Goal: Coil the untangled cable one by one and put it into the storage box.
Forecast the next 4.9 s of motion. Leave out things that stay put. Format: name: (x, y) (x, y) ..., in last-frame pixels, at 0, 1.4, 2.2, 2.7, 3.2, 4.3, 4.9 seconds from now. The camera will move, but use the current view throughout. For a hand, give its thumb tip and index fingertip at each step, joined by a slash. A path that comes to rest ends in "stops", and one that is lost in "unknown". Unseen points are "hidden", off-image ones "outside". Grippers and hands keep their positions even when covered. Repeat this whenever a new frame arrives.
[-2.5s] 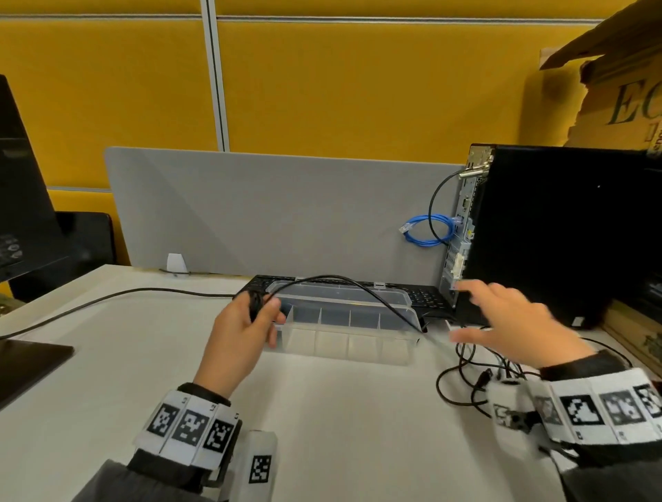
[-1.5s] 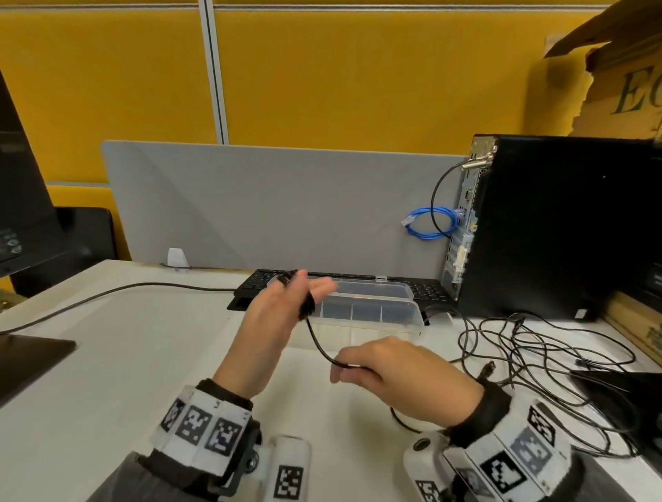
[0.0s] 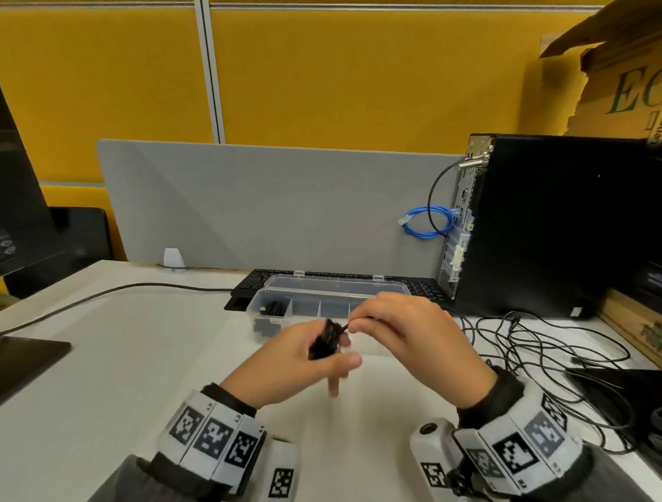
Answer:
black USB cable: (327, 340) (339, 323) (335, 326) (323, 329) (343, 330) (340, 330) (334, 336)
left hand: (368, 356)/(349, 354) (334, 301)/(350, 309) (330, 308)/(329, 333) (320, 310)/(322, 325) (340, 310)/(346, 327) (356, 312)/(360, 317) (370, 369)/(353, 337)
right hand: (354, 321)/(348, 324) (362, 301)/(345, 299) (345, 303)/(355, 298) (356, 311)/(349, 321) (359, 306)/(340, 305) (349, 310)/(339, 305) (349, 324)/(336, 330)

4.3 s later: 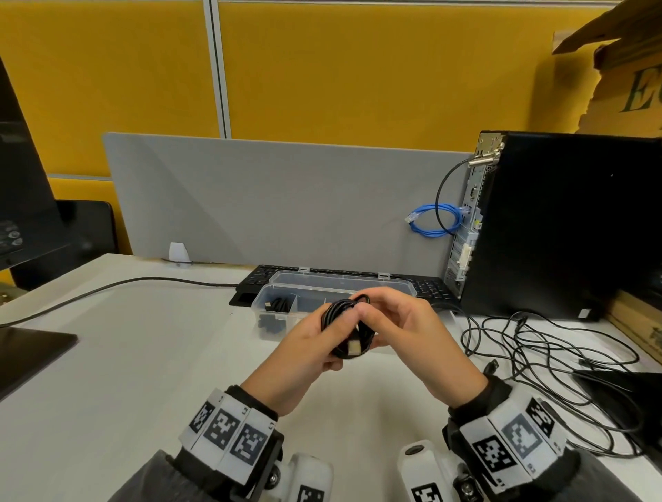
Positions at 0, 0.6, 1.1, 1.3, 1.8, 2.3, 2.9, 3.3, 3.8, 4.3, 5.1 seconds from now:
black USB cable: (348, 327) (341, 333) (340, 337) (339, 336) (340, 342) (338, 338) (341, 353) (343, 351) (334, 331) (326, 326) (334, 327)
left hand: (365, 309)/(368, 314) (378, 367)/(360, 335) (371, 364)/(359, 331) (366, 339)/(357, 331) (350, 344)/(363, 330) (346, 314)/(355, 309) (368, 388)/(375, 352) (362, 321)/(379, 318) (345, 309)/(339, 325) (341, 299)/(343, 312) (369, 353)/(345, 286)
right hand: (356, 308)/(346, 302) (357, 321)/(343, 327) (354, 324)/(343, 326) (351, 319)/(348, 313) (356, 319)/(336, 330) (353, 319)/(331, 333) (350, 325)/(349, 360) (358, 313)/(339, 321) (323, 359)/(325, 352) (337, 318)/(337, 336) (355, 313)/(337, 309)

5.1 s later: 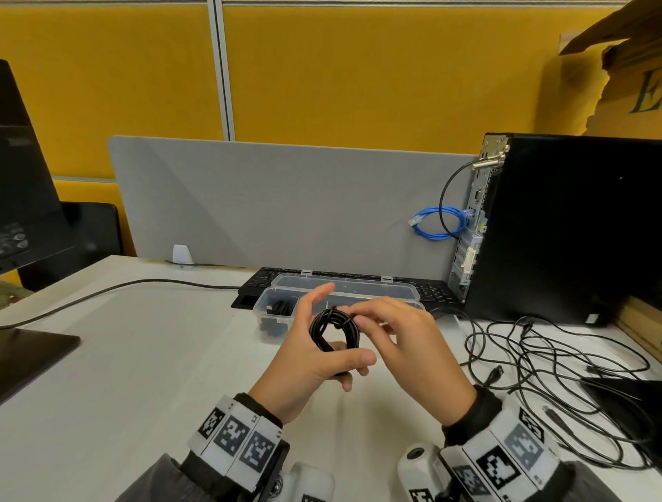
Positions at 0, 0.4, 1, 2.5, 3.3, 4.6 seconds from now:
black USB cable: (334, 332) (327, 340) (333, 345) (306, 318) stops
black USB cable: hidden hidden hidden hidden (479, 349) (382, 280)
left hand: (370, 359)/(346, 290) (360, 362)/(354, 342) (355, 365)/(356, 333) (286, 314)/(290, 311) (347, 308)/(348, 286) (350, 290)/(369, 304)
right hand: (356, 318)/(338, 314) (345, 335)/(326, 330) (336, 341)/(326, 340) (353, 253)/(347, 256) (468, 330)/(468, 336) (420, 281)/(407, 299)

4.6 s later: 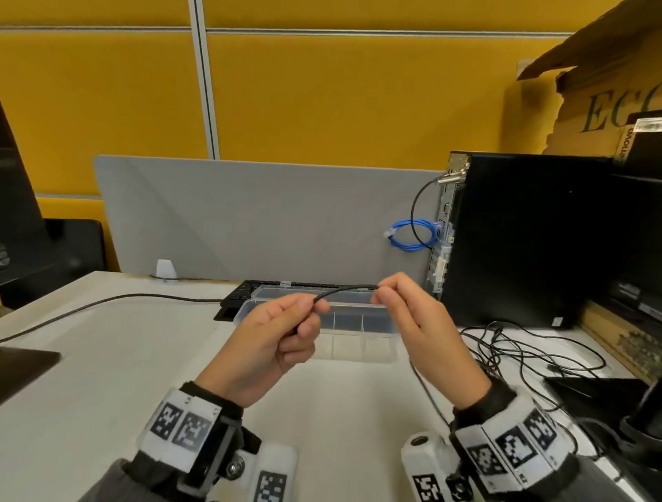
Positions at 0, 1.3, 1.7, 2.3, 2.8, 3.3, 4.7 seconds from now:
black USB cable: (346, 289) (330, 363) (270, 291) (259, 291) (308, 324) (277, 311) (245, 292)
left hand: (316, 298)/(332, 311) (338, 351)/(353, 371) (231, 282)/(242, 297) (228, 288)/(241, 305) (296, 303)/(332, 304) (273, 314)/(264, 337) (245, 283)/(257, 310)
right hand: (382, 289)/(371, 306) (334, 335)/(328, 337) (376, 338)/(389, 364) (433, 339)/(442, 294) (316, 360)/(301, 366) (416, 316)/(421, 334) (443, 287)/(449, 303)

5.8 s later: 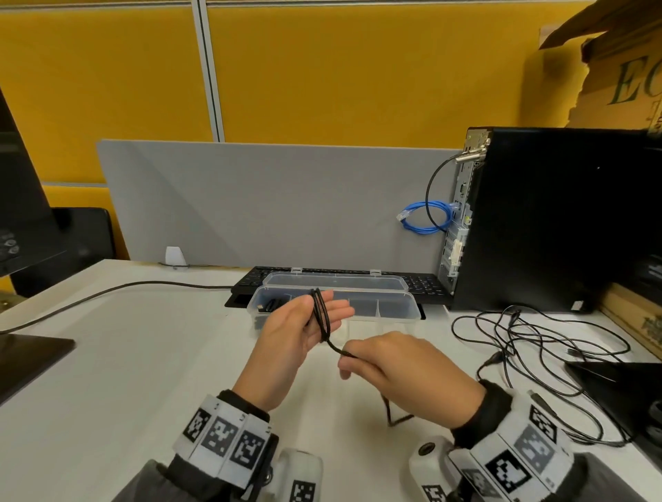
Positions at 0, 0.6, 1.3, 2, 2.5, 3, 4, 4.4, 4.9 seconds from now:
black USB cable: (322, 316) (298, 309) (292, 324) (307, 318) (336, 353) (312, 308) (312, 315) (343, 350) (339, 333)
left hand: (309, 296)/(337, 292) (288, 282)/(290, 313) (290, 301)/(295, 325) (292, 289)/(315, 307) (334, 319)/(341, 343) (296, 294)/(323, 283) (306, 295)/(330, 304) (342, 320)/(345, 351) (326, 301)/(328, 334)
right hand: (334, 356)/(334, 364) (387, 316)/(382, 318) (484, 232)/(441, 224) (392, 292)/(385, 304) (415, 272)/(415, 265) (334, 371)/(320, 361) (332, 369)/(320, 374) (350, 319)/(349, 350) (370, 307)/(362, 322)

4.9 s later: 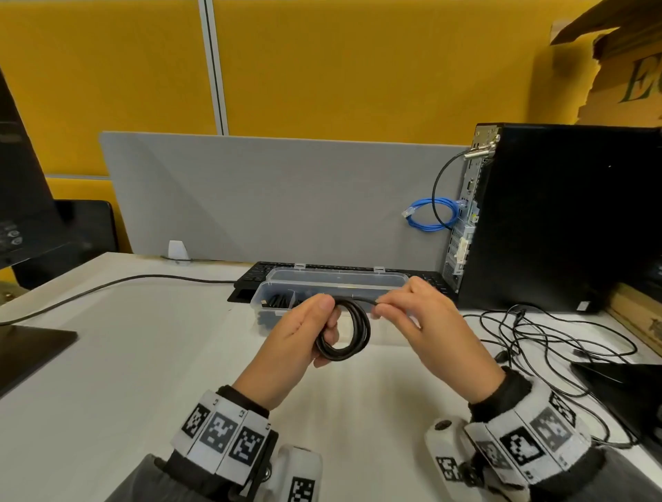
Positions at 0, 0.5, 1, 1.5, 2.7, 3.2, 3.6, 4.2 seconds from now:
black USB cable: (344, 329) (343, 324) (344, 319) (339, 297) (361, 325) (355, 337) (351, 332) (338, 294)
left hand: (332, 296)/(334, 330) (329, 296)/(334, 330) (333, 293)/(329, 328) (334, 292)/(338, 304) (352, 296)/(354, 328) (376, 375)/(383, 348) (382, 347)/(370, 366) (360, 306)/(362, 316)
right hand: (377, 304)/(368, 319) (358, 302)/(355, 297) (356, 302)/(353, 293) (352, 325)/(341, 325) (355, 301)/(361, 295) (350, 317)/(344, 317) (351, 322)/(339, 330) (339, 294)/(336, 295)

